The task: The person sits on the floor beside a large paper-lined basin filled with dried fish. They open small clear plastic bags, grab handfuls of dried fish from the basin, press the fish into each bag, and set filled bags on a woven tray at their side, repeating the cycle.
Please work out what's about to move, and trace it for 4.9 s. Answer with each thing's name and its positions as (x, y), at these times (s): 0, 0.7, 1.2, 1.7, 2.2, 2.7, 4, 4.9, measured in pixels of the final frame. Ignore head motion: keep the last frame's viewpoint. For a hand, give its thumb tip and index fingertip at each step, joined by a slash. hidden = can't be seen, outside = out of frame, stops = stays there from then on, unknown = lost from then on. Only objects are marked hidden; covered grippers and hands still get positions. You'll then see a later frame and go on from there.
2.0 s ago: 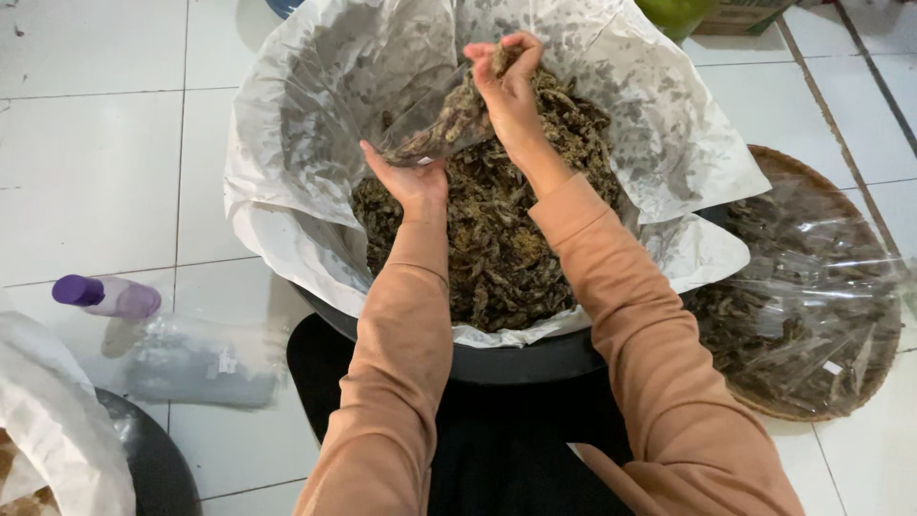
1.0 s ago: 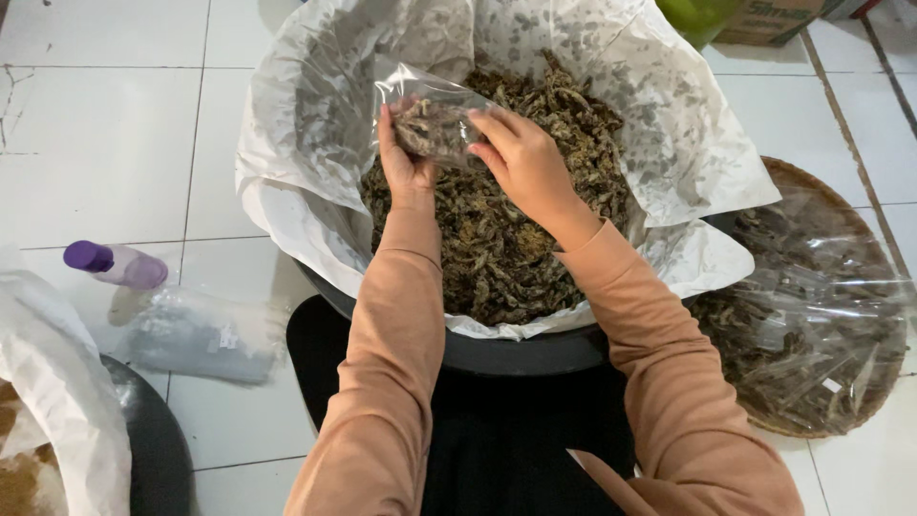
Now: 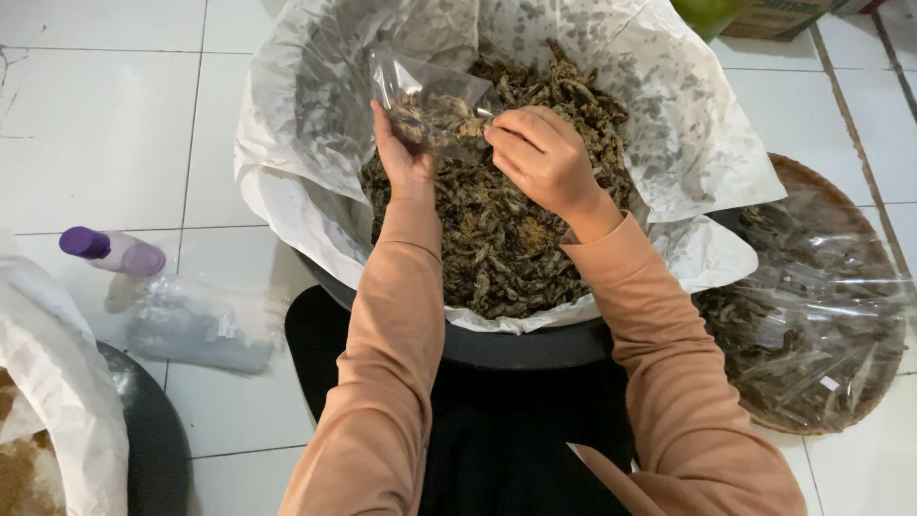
small clear plastic bag: (433, 109) (458, 102) (420, 98) (421, 103) (439, 103) (438, 105) (455, 105) (452, 102)
handful of dried fish: hidden hidden hidden (480, 149) (508, 77) (500, 78) (509, 101) hidden
left hand: (366, 102)/(395, 84) (411, 92)/(433, 78) (351, 109)/(375, 92) (357, 113)/(383, 95) (364, 112)/(391, 94) (381, 118)/(411, 95) (408, 99)/(436, 83) (405, 99)/(436, 82)
right hand: (493, 139)/(490, 133) (503, 133)/(471, 107) (464, 227)/(430, 156) (474, 158)/(465, 135) (514, 99)/(543, 70) (497, 108)/(516, 83) (510, 107)/(524, 114) (500, 139)/(485, 113)

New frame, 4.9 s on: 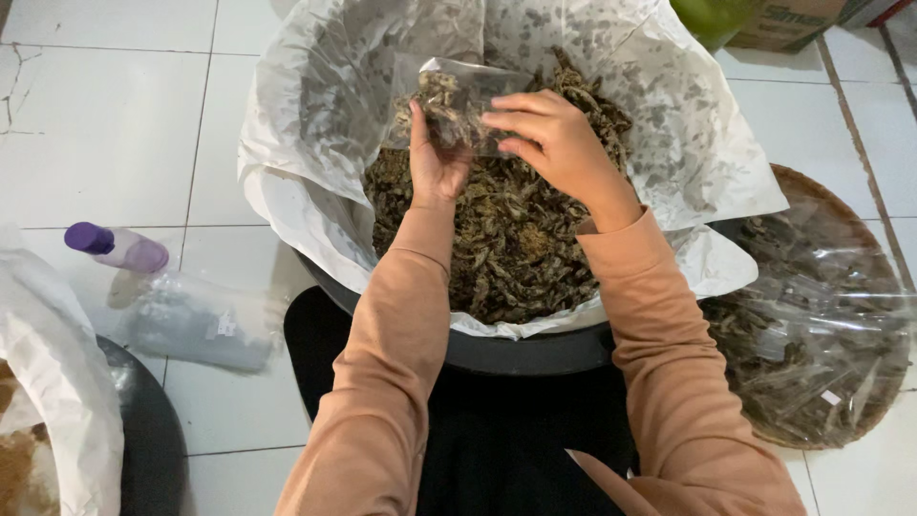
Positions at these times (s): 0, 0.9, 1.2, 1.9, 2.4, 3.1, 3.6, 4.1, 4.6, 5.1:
small clear plastic bag: (456, 107) (410, 97) (411, 96) (411, 103) (409, 100) (433, 102) (430, 103) (418, 104) (419, 100) (491, 105)
handful of dried fish: hidden hidden (488, 155) (480, 106) (484, 116) (501, 107) (501, 96) (477, 108) hidden hidden
left hand: (410, 103)/(441, 87) (356, 118)/(378, 101) (362, 119)/(382, 100) (362, 112)/(383, 86) (362, 112)/(386, 84) (399, 112)/(423, 94) (391, 107)/(419, 86) (385, 110)/(407, 91) (400, 108)/(426, 88) (534, 155)/(549, 146)
right hand: (502, 145)/(487, 119) (464, 172)/(460, 155) (493, 151)/(480, 148) (497, 120)/(503, 116) (473, 129)/(484, 105) (487, 119)/(499, 118) (494, 111)/(500, 77) (484, 119)/(500, 105) (472, 136)/(472, 111) (531, 178)/(554, 95)

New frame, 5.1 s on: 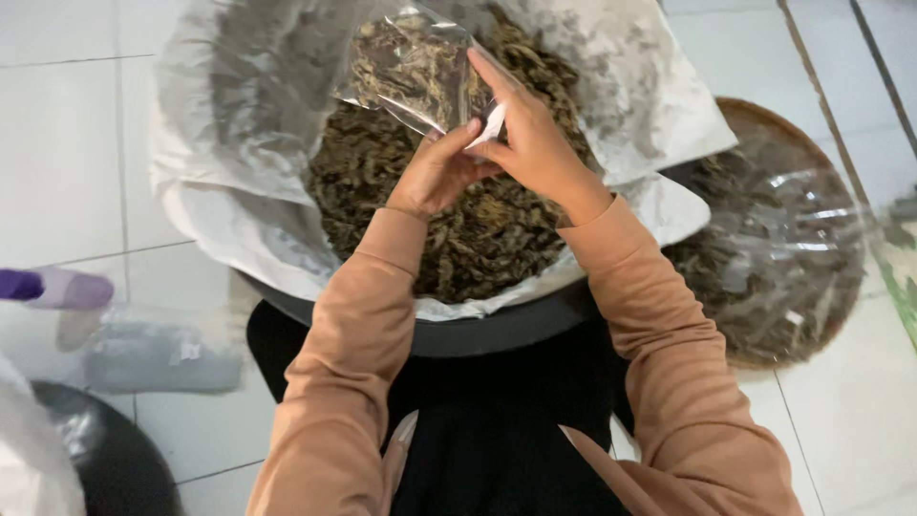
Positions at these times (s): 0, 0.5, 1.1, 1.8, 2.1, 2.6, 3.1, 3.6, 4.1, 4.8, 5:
small clear plastic bag: (415, 72) (780, 194) (728, 187) hidden hidden hidden hidden hidden hidden hidden hidden
small clear plastic bag: hidden hidden hidden (180, 302) (53, 255) (521, 128) (478, 134) (376, 44) (333, 47) (371, 50) (410, 53)
left hand: (471, 121)/(488, 108) (349, 179)/(326, 144) (243, 328)/(192, 318) (183, 311)/(168, 325) (78, 280)/(67, 285) (499, 194)/(505, 122) (447, 140)/(446, 108) (355, 84)/(370, 97) (350, 83)/(352, 88) (416, 98)/(389, 94) (423, 110)/(390, 71)
right hand: (470, 146)/(477, 53) (788, 251)/(807, 181) (731, 201)/(728, 172) (540, 106)/(538, 81) (448, 96)/(443, 58) (524, 47)/(500, 58) (502, 68)/(522, 33) (522, 62)/(542, 34) (418, 146)/(399, 123) (440, 126)/(424, 87) (443, 118)/(442, 66)

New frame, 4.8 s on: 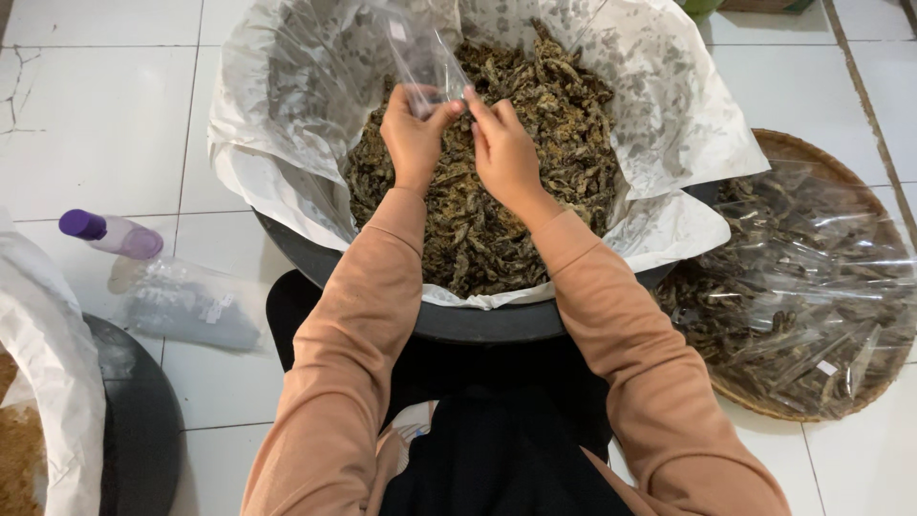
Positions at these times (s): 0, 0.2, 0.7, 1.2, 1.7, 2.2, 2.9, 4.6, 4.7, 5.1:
small clear plastic bag: (420, 54) (455, 60) (548, 82) (423, 100) (355, 76) (370, 82) (401, 72) (417, 90) (416, 85) (408, 73)
left hand: (456, 102)/(432, 97) (462, 115)/(435, 75) (536, 161)/(532, 102) (379, 62)/(384, 22) (247, 74)/(251, 54) (271, 80)/(292, 61) (319, 86)/(354, 85) (339, 104)/(380, 91) (334, 101)/(374, 87) (320, 98)/(360, 74)
right hand: (475, 130)/(464, 91) (479, 122)/(483, 74) (542, 78)/(566, 28) (402, 128)/(387, 72) (373, 238)/(345, 208) (444, 295)/(400, 261) (488, 157)/(480, 154) unknown

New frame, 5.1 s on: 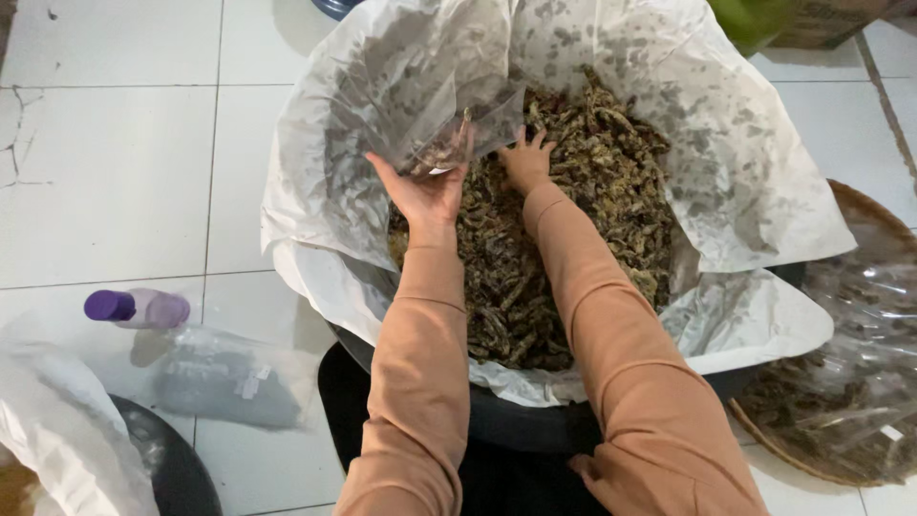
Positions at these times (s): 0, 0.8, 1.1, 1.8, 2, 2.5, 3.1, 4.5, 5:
small clear plastic bag: (461, 129) (476, 138) (467, 130) (432, 132) (439, 139) (432, 145) (465, 139) (519, 146) (913, 264)
handful of dried fish: hidden (600, 74) (543, 68) hidden hidden hidden hidden hidden hidden
handful of dried fish: hidden hidden hidden hidden hidden (499, 284) (605, 77) hidden hidden
left hand: (369, 158)/(406, 128) (385, 161)/(420, 133) (390, 160)/(426, 132) (352, 175)/(385, 139) (355, 170)/(382, 138) (355, 170)/(386, 136) (387, 171)/(415, 139) (445, 151)/(482, 122) (862, 242)/(876, 244)
right hand: (503, 185)/(495, 131) (621, 77)/(614, 60) (529, 97)/(527, 85) unknown

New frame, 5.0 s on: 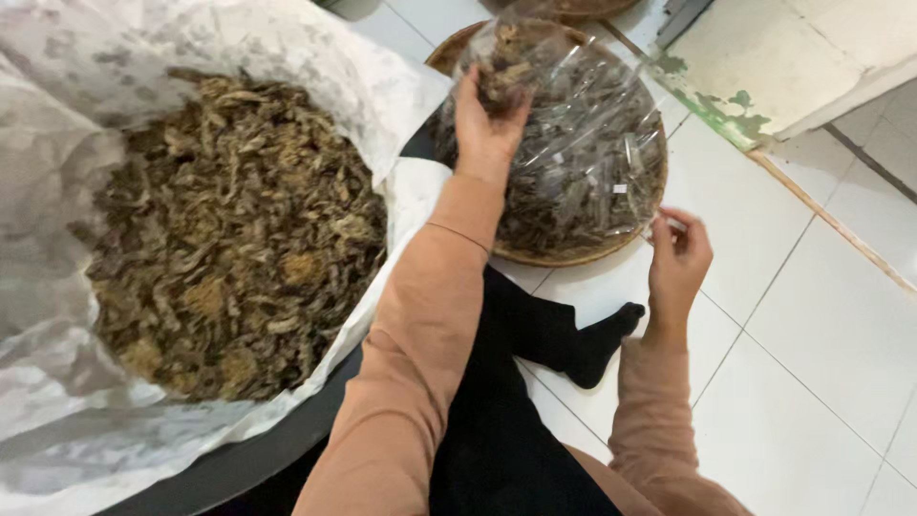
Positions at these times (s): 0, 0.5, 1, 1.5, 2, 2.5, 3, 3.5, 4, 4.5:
small clear plastic bag: (509, 64) (500, 183) hidden hidden hidden hidden hidden hidden hidden hidden
round woven tray of bagged fish: (547, 143) (537, 144) (548, 144) (555, 152) (546, 155) (529, 165) (482, 216) (492, 215) (478, 208) (494, 95)
empty brown woven tray: (566, 6) (566, 6) (566, 6) (566, 6) (566, 6) (566, 6) (566, 6) outside (732, 23) (832, 95)
left hand: (465, 72)/(481, 65) (487, 214)/(517, 201) (486, 188)/(493, 183) (476, 112)/(446, 95) (409, 106)/(367, 119) (413, 172)/(393, 193) (366, 239)/(350, 262) (401, 317)/(396, 316) (410, 312)/(405, 307) (431, 178)/(431, 178)
right hand: (654, 218)/(658, 209) (571, 254)/(563, 254) (623, 225)/(617, 232) (668, 211)/(670, 216) (657, 194)/(657, 203) (670, 182)/(647, 191) (628, 87)/(646, 57) (549, 45)/(553, 21) (854, 99)/(895, 71) outside

